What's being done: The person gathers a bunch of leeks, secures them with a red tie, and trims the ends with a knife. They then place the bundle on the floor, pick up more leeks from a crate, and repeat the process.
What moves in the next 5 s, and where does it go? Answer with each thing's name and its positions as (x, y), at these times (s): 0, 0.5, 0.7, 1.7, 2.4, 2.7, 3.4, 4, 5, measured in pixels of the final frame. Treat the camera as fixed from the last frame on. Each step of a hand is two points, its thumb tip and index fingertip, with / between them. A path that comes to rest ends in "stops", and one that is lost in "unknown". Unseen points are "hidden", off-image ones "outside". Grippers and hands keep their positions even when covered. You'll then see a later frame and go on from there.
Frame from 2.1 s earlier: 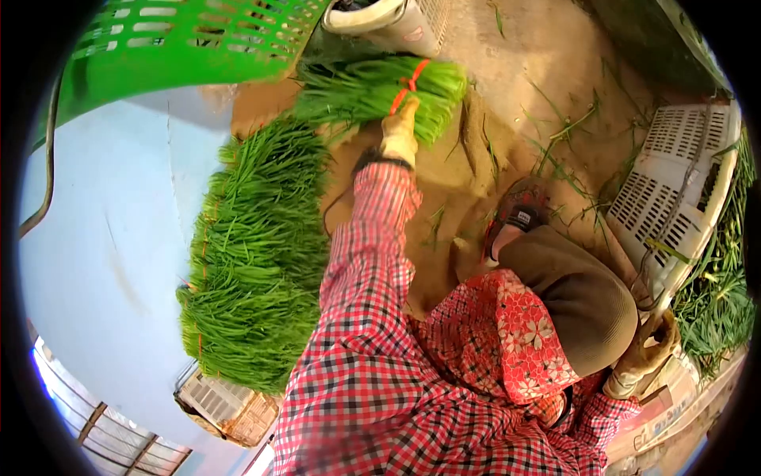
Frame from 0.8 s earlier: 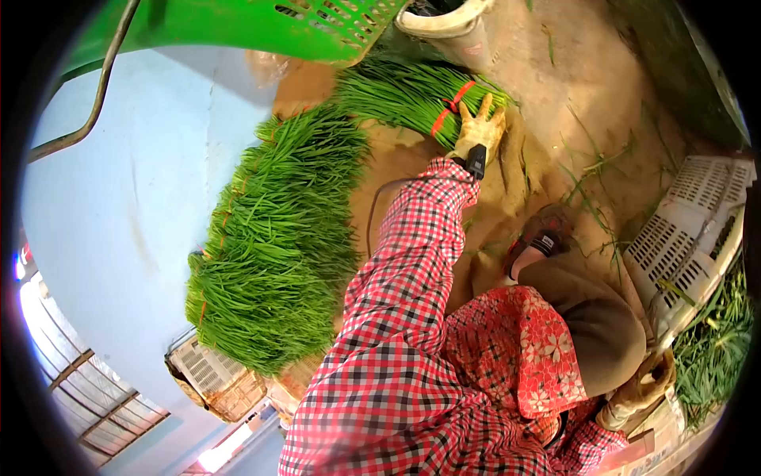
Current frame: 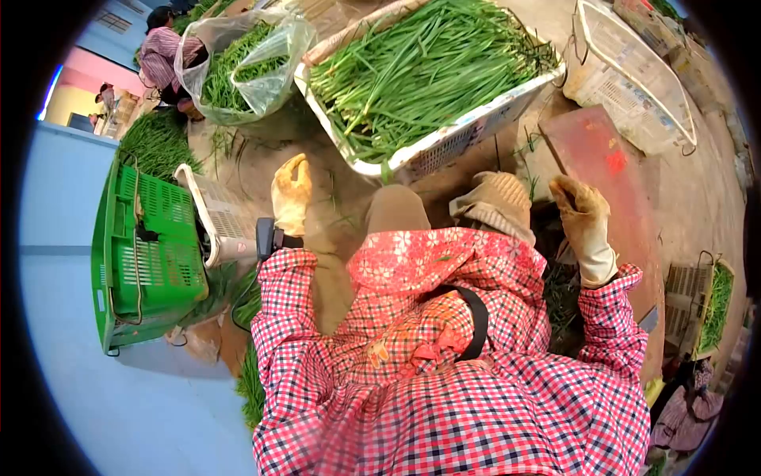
red tie strip: hidden hidden hidden hidden hidden (523, 394) (570, 394) (601, 247) (541, 202)
left hand: (307, 163)/(305, 158) (353, 129)/(353, 120) (445, 116)/(448, 105) (517, 173)/(514, 162) (513, 177)/(510, 167) (509, 172)/(505, 162) (572, 233)/(572, 223) (608, 246)/(598, 244) (540, 199)/(536, 203)
right hand: (556, 188)/(559, 185) (685, 312)/(685, 317) (646, 380)/(644, 388) (456, 427)/(457, 423) (490, 413)/(494, 414) (530, 398)/(538, 390) (581, 389)/(579, 390) (639, 232)/(628, 227) (596, 173)/(585, 173)

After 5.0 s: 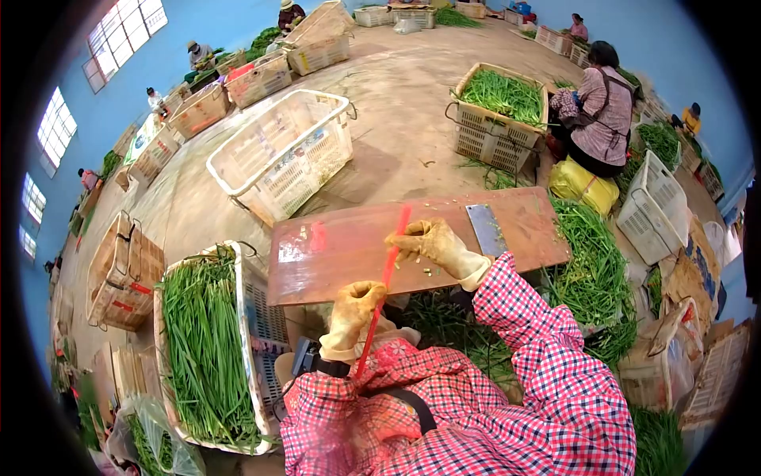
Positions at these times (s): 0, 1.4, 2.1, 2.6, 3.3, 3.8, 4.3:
red tie strip: (383, 289) (361, 250) (347, 259) stops
loose bunch of leeks: hidden hidden hidden hidden hidden (210, 397) (187, 398)
left hand: (381, 288)/(385, 292) (359, 239)/(352, 243) (326, 280)/(328, 280) (238, 440)/(234, 439) (211, 436)/(208, 439) (221, 440)/(217, 440) (198, 419)/(193, 422)
right hand: (392, 239)/(393, 243) (379, 284)/(380, 281) (326, 283)/(319, 276) (219, 398)/(208, 403) (212, 412)/(191, 412) (211, 410)/(205, 415) (194, 406)/(182, 401)

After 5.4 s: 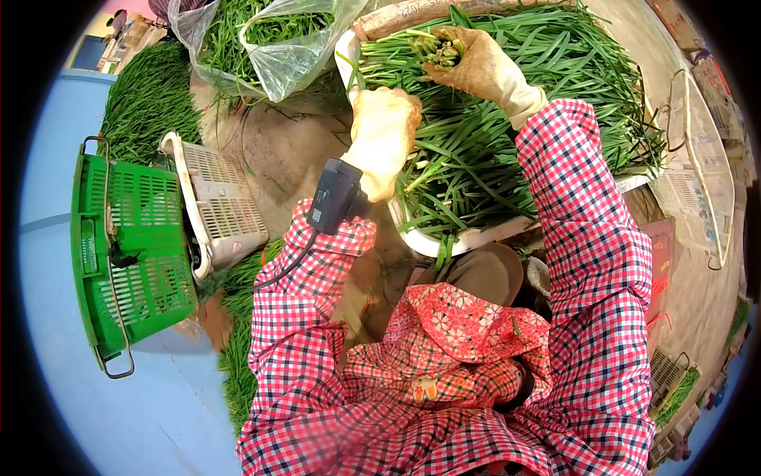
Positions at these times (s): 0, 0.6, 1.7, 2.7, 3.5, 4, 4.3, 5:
loose bunch of leeks: (449, 57) (433, 73) (429, 8) (649, 400) (678, 377) (650, 434) (654, 448) (654, 436)
left hand: (400, 121)/(395, 117) (408, 85)/(408, 82) (464, 137)/(437, 98) (598, 447)/(628, 405) (644, 418)/(659, 384) (604, 429)/(611, 423) (619, 442)/(626, 434) (633, 434)/(654, 420)
right hand: (424, 71)/(424, 42) (420, 95)/(401, 58) (375, 27)/(368, 1) (549, 441)/(547, 437) (578, 449)/(602, 443) (646, 464)/(667, 427) (662, 457)/(671, 442) (662, 437)/(669, 430)

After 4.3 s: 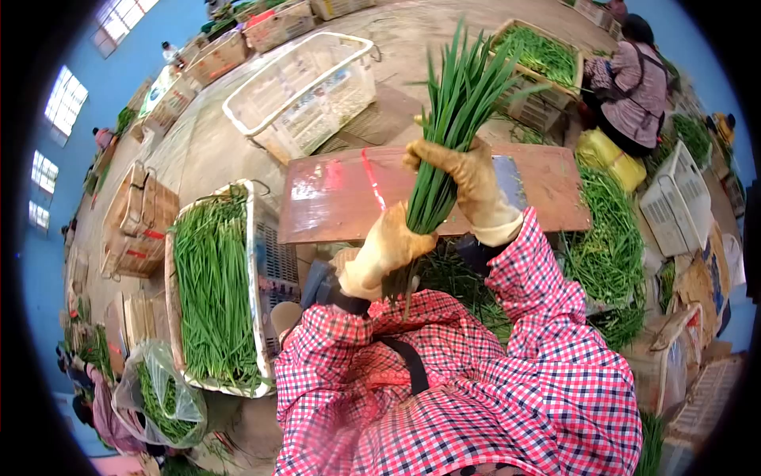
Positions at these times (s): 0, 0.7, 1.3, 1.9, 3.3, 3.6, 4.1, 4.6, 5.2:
loose bunch of leeks: (442, 161) (483, 137) (488, 139) (476, 139) (355, 147) (364, 153) (366, 174) (359, 203) (333, 236)
left hand: (433, 237)/(433, 221) (485, 179)/(472, 144) (465, 157)/(455, 128) (420, 147)/(401, 115) (305, 83)/(327, 95) (293, 82)/(311, 93) (303, 98)/(319, 103) (286, 117)/(302, 130) (243, 156)/(256, 167)
right hand: (420, 149)/(420, 134) (462, 132)/(462, 117) (483, 113)/(474, 111) (477, 108)/(469, 103) (422, 244)/(400, 230) (433, 258)/(432, 249) (491, 302)/(487, 272) (456, 299)/(462, 299) (435, 265)/(422, 254)

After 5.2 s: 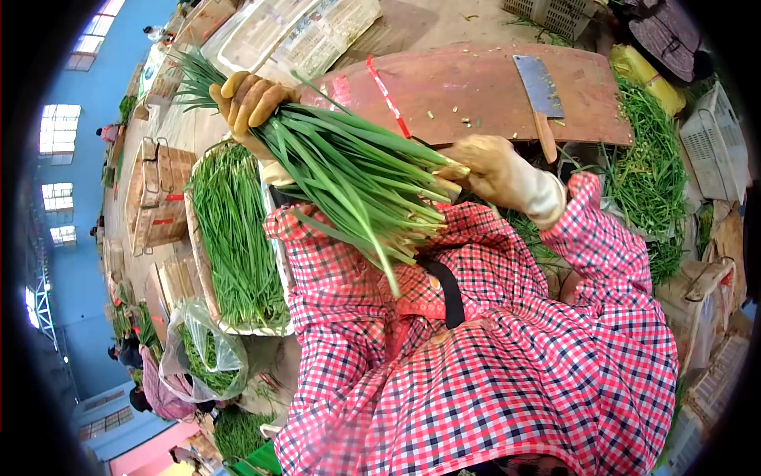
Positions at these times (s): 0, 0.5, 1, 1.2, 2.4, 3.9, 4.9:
loose bunch of leeks: (327, 152) (339, 139) (332, 123) (338, 119) (354, 123) (357, 117) (359, 114)
left hand: (209, 92)/(222, 98) (220, 104)/(234, 105) (237, 104)/(246, 104) (250, 102)/(259, 102) (262, 105)/(279, 100) (264, 113)/(278, 108) (290, 113)/(295, 110)
right hand: (455, 174)/(438, 161) (423, 193)/(404, 155) (460, 166)/(453, 131) (422, 156)/(401, 122) (448, 143)/(467, 142) (454, 116)/(463, 113) (451, 136)/(450, 115)

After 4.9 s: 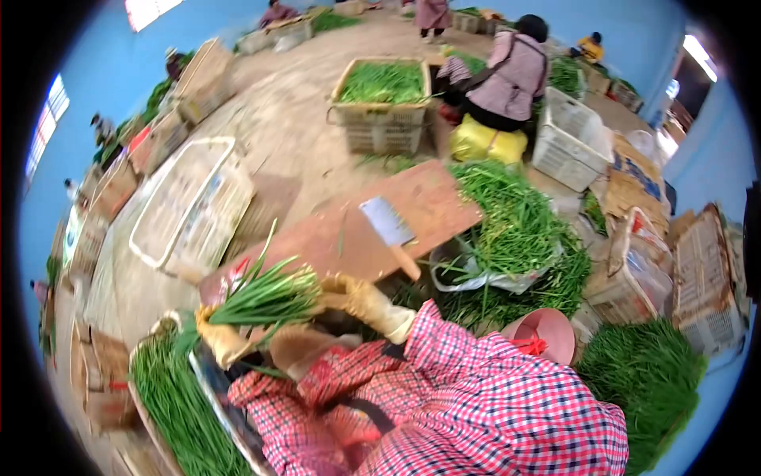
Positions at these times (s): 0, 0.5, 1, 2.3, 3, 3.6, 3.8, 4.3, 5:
loose bunch of leeks: (256, 301) (254, 296) (256, 289) (253, 299) (257, 305) (254, 315) (256, 314) (257, 320) (258, 337)
left hand: (204, 309)/(207, 306) (204, 307)/(204, 300) (197, 317)/(204, 313) (201, 328)/(208, 322) (202, 332)/(212, 326) (198, 336)/(208, 329) (202, 336)/(212, 332) (208, 342)/(210, 338) (213, 352)/(215, 348)
right hand: (319, 303)/(315, 286) (313, 301)/(291, 294) (301, 297)/(304, 285) (304, 286)/(307, 273) (305, 285)/(309, 268) (302, 275)/(307, 267) (304, 293)/(303, 270) (307, 333)/(290, 297) (304, 347)/(276, 307)

